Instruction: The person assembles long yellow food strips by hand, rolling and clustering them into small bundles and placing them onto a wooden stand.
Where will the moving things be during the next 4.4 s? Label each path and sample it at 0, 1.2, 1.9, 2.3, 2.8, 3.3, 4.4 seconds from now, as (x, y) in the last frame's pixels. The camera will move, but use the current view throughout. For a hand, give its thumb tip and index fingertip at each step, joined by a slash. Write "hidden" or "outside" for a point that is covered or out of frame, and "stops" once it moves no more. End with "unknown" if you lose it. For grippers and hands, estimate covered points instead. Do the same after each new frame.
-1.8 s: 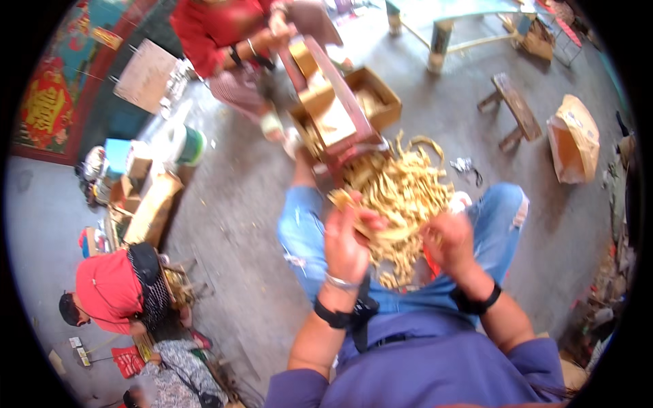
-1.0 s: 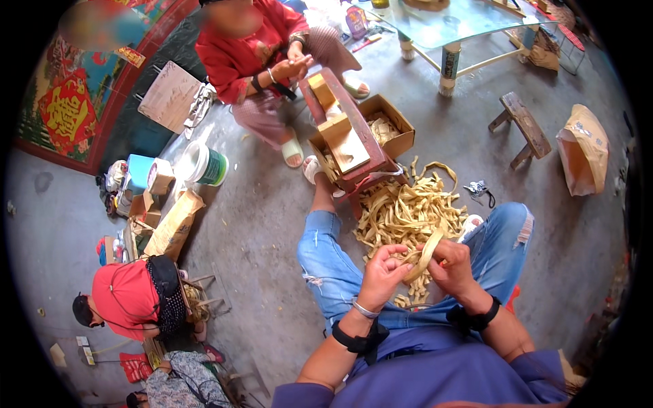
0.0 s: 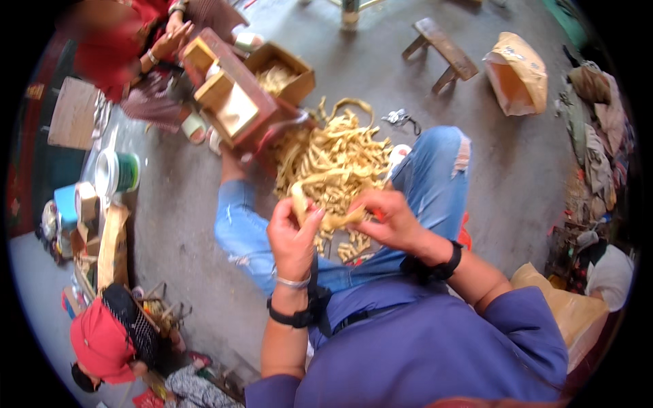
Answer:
long yellow food strip: (329, 216) (343, 211) (344, 214) (350, 222) (354, 209) (350, 234) (356, 221)
left hand: (319, 210)/(312, 202) (338, 225)/(335, 218) (331, 223)/(329, 217) (340, 225)/(335, 222) (349, 221)/(341, 208) (353, 235)/(335, 235) (351, 233)/(344, 216)
right hand: (354, 221)/(352, 213) (346, 200)/(349, 190) (345, 219)/(346, 201) (362, 226)/(352, 221) (364, 217)/(353, 211) (359, 230)/(344, 228) (359, 218)/(349, 212)

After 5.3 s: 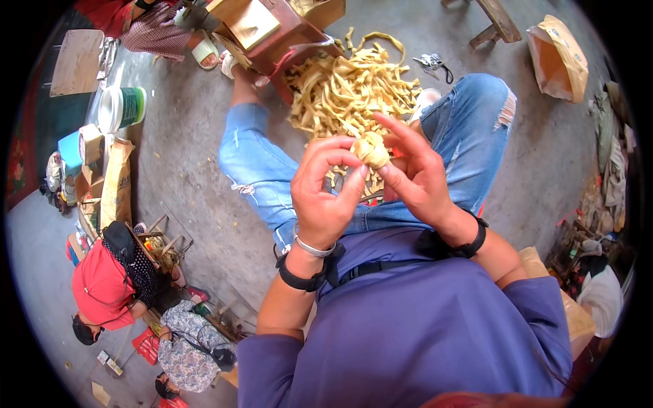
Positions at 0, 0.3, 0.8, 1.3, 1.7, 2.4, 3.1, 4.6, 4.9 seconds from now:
long yellow food strip: (371, 151) (380, 151) (374, 153) (383, 161) (370, 169) (362, 157) (353, 151) (348, 140) (346, 145)
left hand: (360, 171)/(355, 153) (366, 158)/(356, 148) (360, 155)/(354, 146) (380, 168)/(373, 142) (352, 155)/(357, 152) (344, 141)/(346, 135) (333, 150)/(352, 128) (295, 123)/(305, 111) (351, 151)/(347, 125)
right hand: (383, 163)/(374, 135) (388, 157)/(368, 144) (380, 164)/(369, 147) (383, 161)/(384, 149) (390, 173)/(386, 171) (384, 168)/(380, 146) (382, 165)/(365, 169) (378, 155)/(374, 155) (371, 151)/(367, 143)

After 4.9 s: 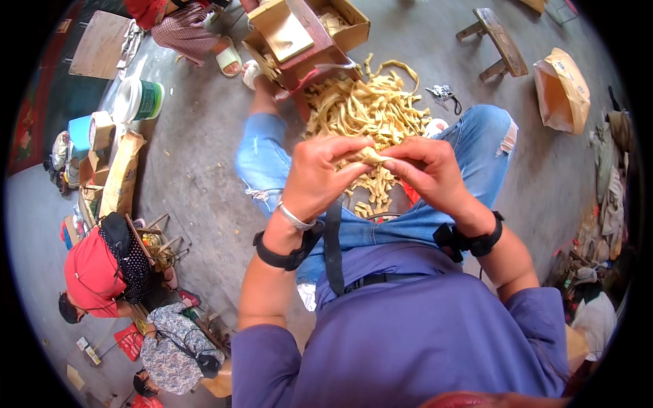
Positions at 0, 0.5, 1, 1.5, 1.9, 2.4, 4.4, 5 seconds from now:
long yellow food strip: (366, 157) (357, 117) (309, 78) (290, 62) (289, 56) (287, 42) (334, 9) (310, 48)
left hand: (371, 162)/(369, 140) (361, 115)/(360, 109) (292, 84)/(300, 76) (297, 78)/(279, 41) (283, 65)/(280, 53) (277, 44)/(279, 37) (393, 40)/(390, 28) (295, 42)/(300, 44)
right hand: (387, 165)/(385, 158) (369, 118)/(373, 115) (326, 68)/(322, 70) (303, 51)/(300, 54) (299, 56)/(294, 48) (295, 38)/(298, 42) (344, 15)/(333, 8) (320, 47)/(316, 48)

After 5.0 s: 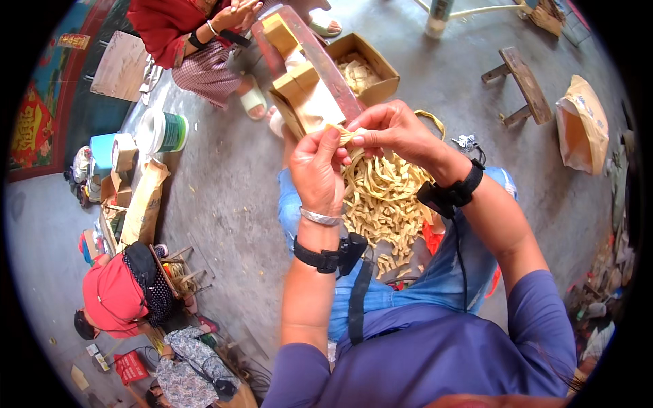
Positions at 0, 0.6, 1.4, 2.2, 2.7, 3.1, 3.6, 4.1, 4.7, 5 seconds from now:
long yellow food strip: (345, 137) (334, 129) (309, 101) (383, 193) (413, 275) (425, 287) (403, 294) (394, 294) (407, 288) (402, 278)
left hand: (329, 129)/(334, 129) (317, 133)/(318, 126) (289, 109)/(293, 105) (354, 173)/(381, 176) (418, 254)/(419, 243) (418, 286)/(405, 284) (388, 304)/(393, 296) (385, 296)/(389, 296) (394, 287)/(394, 287) (404, 286)/(391, 281)
right hand: (356, 138)/(350, 134) (352, 128)/(347, 127) (327, 94)/(325, 91) (388, 215)/(379, 209) (452, 299)/(448, 304) (444, 292)/(440, 293) (416, 293)/(415, 290) (396, 302)/(395, 284) (419, 291)/(402, 284) (416, 284)/(400, 273)

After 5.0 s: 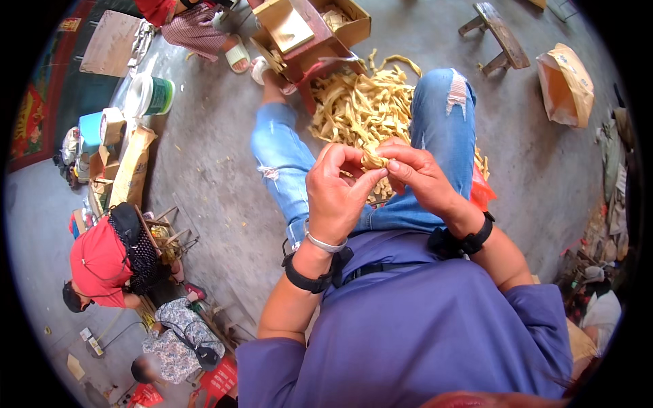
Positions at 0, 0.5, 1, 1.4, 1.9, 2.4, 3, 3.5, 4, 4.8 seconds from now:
long yellow food strip: (373, 159) (371, 155) (370, 165) (367, 166) (373, 160) (372, 156) (368, 147) (375, 149) (365, 152) (363, 150)
left hand: (377, 171)/(362, 163) (379, 166)/(366, 165) (358, 159)/(349, 160) (367, 172)/(354, 172) (373, 169)/(364, 139) (362, 149)/(363, 141) (364, 145)/(362, 139) (362, 148)/(371, 141) (357, 135)/(357, 146) (354, 143)/(366, 151)
right hand: (389, 165)/(371, 156) (387, 167)/(370, 151) (384, 172)/(388, 164) (383, 177)/(379, 167) (390, 169)/(385, 171) (374, 166)/(364, 136) (378, 158)/(374, 146) (395, 144)/(393, 170) (381, 163)/(376, 177) (377, 165)/(375, 182)

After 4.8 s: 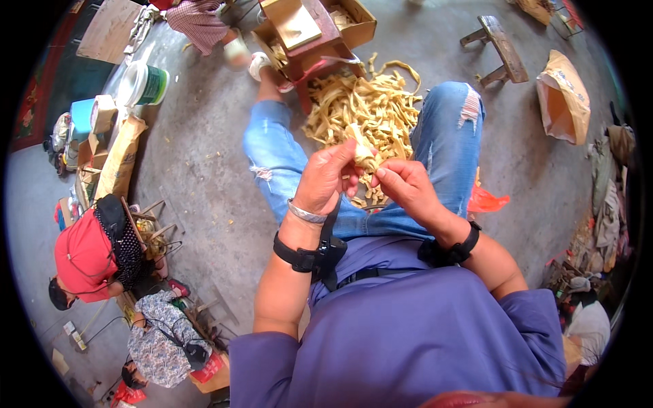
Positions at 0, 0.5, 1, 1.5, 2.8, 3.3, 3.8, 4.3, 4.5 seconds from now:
long yellow food strip: (364, 155) (369, 149) (364, 150) (331, 92) (335, 18) (367, 95) (358, 169) (348, 179) (335, 236)
left hand: (357, 147)/(368, 157) (358, 139)/(370, 147) (353, 139)/(364, 152) (325, 89)/(338, 89) (258, 40)/(287, 45) (343, 67)/(362, 70) (350, 142)/(350, 138) (330, 182)/(331, 174) (319, 206)/(310, 187)
right hand: (378, 172)/(375, 189) (383, 168)/(377, 184) (378, 165)/(377, 182) (364, 90)/(367, 90) (320, 6)/(321, 5) (376, 91)/(360, 82) (396, 197)/(391, 191) (372, 162)/(371, 155) (430, 249)/(431, 243)

